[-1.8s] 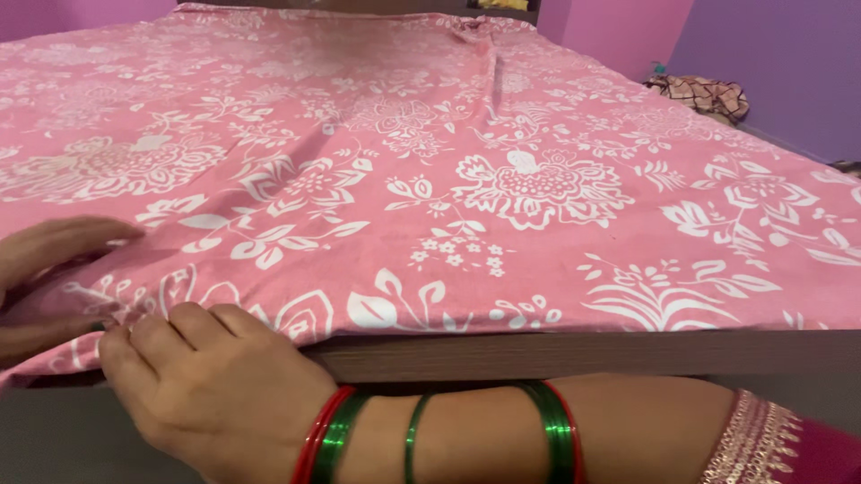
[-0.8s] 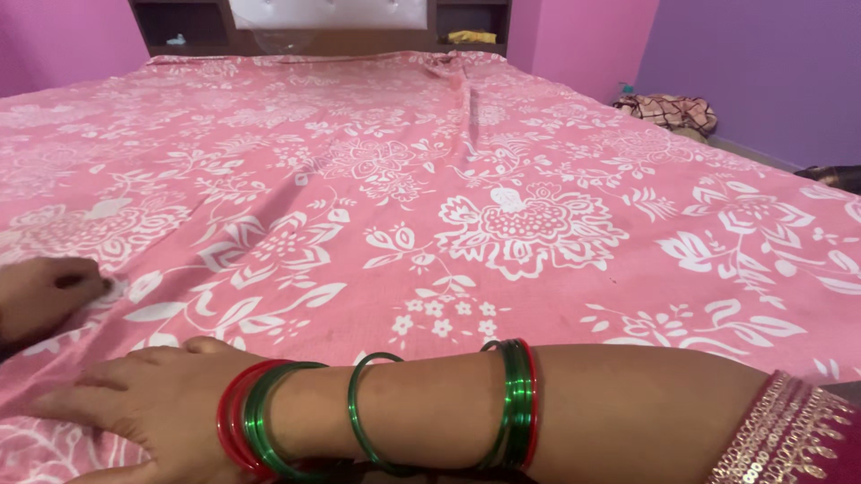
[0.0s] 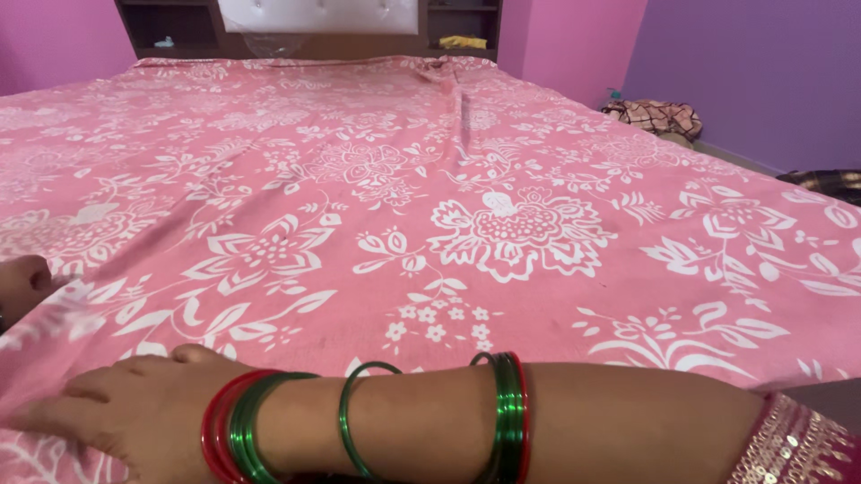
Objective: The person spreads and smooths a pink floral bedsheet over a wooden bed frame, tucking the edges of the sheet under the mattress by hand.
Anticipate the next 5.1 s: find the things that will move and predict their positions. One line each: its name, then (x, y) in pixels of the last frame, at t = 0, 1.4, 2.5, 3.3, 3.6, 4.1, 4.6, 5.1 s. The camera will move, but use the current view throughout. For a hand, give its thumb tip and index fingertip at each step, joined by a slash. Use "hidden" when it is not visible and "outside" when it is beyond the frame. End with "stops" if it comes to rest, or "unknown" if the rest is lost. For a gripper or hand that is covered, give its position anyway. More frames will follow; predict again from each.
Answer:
pink floral bedsheet: (366, 195) (310, 188) (285, 179) (270, 182) (287, 176) (283, 183) (294, 182) (301, 170)
left hand: (121, 247)/(108, 227) (110, 354)/(134, 329) (155, 238)/(180, 234) (172, 219)/(191, 213) (169, 220)/(190, 213) (156, 227)/(179, 216) (142, 255)/(158, 249) (227, 315)/(273, 240)
right hand: outside/(15, 421) (46, 388)/(36, 348) (214, 396)/(189, 387) (124, 429)/(100, 420) (132, 409)/(111, 387) (77, 405)/(113, 413) (37, 429)/(80, 402) (136, 460)/(166, 431)

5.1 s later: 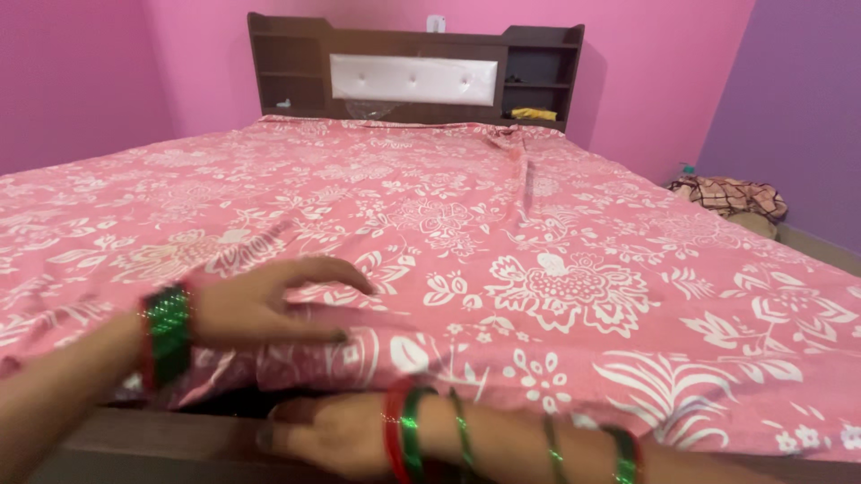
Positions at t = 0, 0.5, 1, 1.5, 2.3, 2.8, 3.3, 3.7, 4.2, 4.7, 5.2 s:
pink floral bedsheet: (404, 242) (410, 245) (437, 238) (436, 249) (432, 254) (490, 259) (523, 260) (568, 267) (608, 277) (571, 267) (552, 258)
left hand: (335, 342)/(369, 288) (437, 427)/(484, 329) (444, 427)/(477, 386) (448, 340)/(457, 304) (419, 397)/(460, 334) (446, 410)/(504, 339) (474, 424)/(532, 343) (509, 430)/(579, 359) (677, 423)/(686, 352) (626, 431)/(666, 375) (491, 439)/(566, 374)
right hand: (263, 439)/(272, 427) (581, 435)/(535, 345) (718, 438)/(630, 376) (539, 448)/(499, 395) (491, 435)/(481, 428) (465, 426)/(437, 404) (554, 479)/(556, 460) outside/(662, 478) (820, 466)/(775, 387) outside/(845, 354) (854, 477)/(759, 387)

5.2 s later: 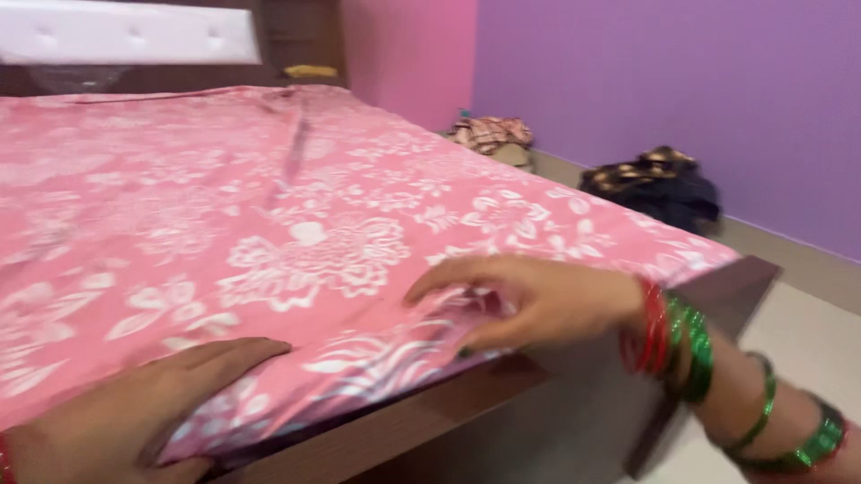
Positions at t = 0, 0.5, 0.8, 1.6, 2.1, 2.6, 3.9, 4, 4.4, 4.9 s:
pink floral bedsheet: (202, 229) (79, 261) (31, 255) (80, 235) (140, 227) (190, 216) (349, 211) (389, 214) (484, 226) (469, 216)
left hand: (199, 454)/(281, 346) outside/(96, 448) (159, 455)/(191, 414) (306, 431)/(333, 395) (371, 334)/(399, 310) (466, 334)/(498, 307) (450, 331)/(488, 300) (459, 332)/(492, 298) (536, 296)/(556, 271) (539, 325)/(567, 276)
right hand: (479, 354)/(423, 302) (336, 346)/(350, 352) (323, 391)/(295, 367) (446, 356)/(422, 362) (513, 347)/(493, 348) (539, 334)/(513, 352) (487, 360)/(503, 375) (531, 330)/(537, 342) (575, 325)/(570, 340) (597, 292)/(608, 318)

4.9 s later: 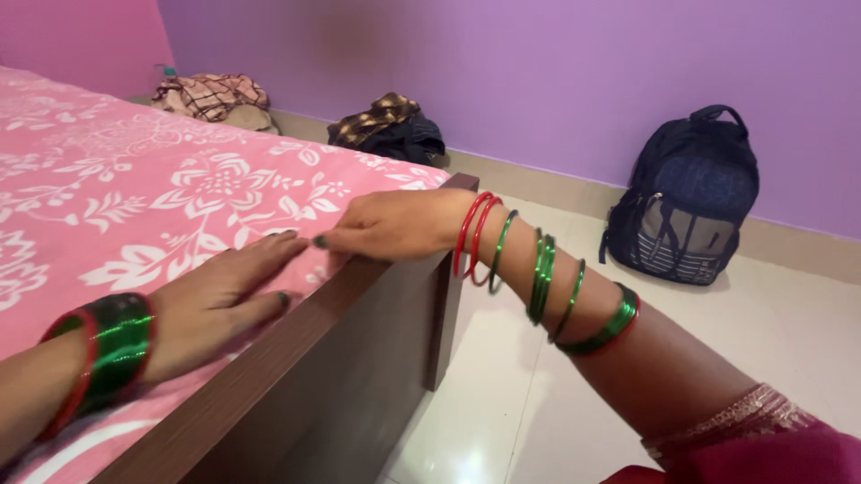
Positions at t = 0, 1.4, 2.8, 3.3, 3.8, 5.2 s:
pink floral bedsheet: (114, 195) (22, 222) hidden hidden hidden hidden
left hand: (282, 300)/(303, 235) (284, 317)/(309, 306) outside outside unknown
right hand: (321, 245)/(350, 266) (404, 186)/(432, 208) outside unknown

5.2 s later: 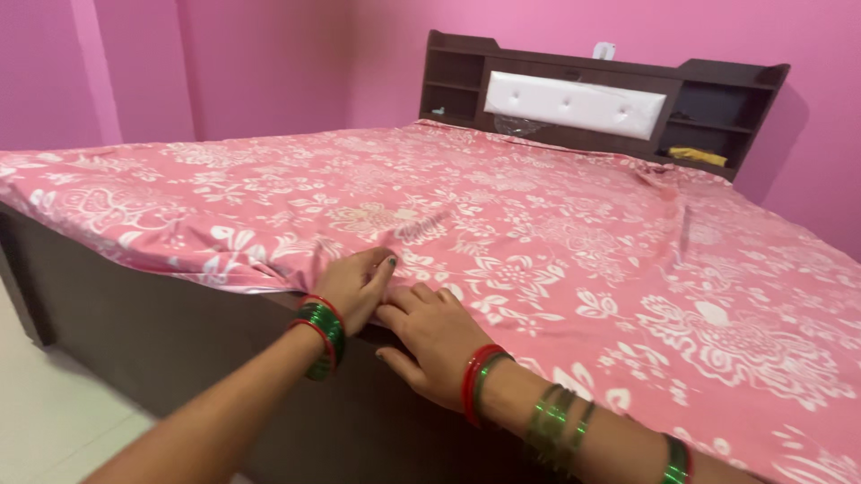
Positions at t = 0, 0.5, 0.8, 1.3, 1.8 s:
pink floral bedsheet: (518, 235) (521, 247) (525, 235) (546, 236) (536, 240)
left hand: (394, 265)/(391, 260) (367, 252)/(373, 251) (351, 246)/(359, 250) (259, 295)/(274, 251) (246, 287)/(253, 258)
right hand: (384, 356)/(377, 311) (362, 309)/(372, 295) (350, 293)/(360, 297) (348, 291)/(357, 286) (315, 319)/(311, 277)

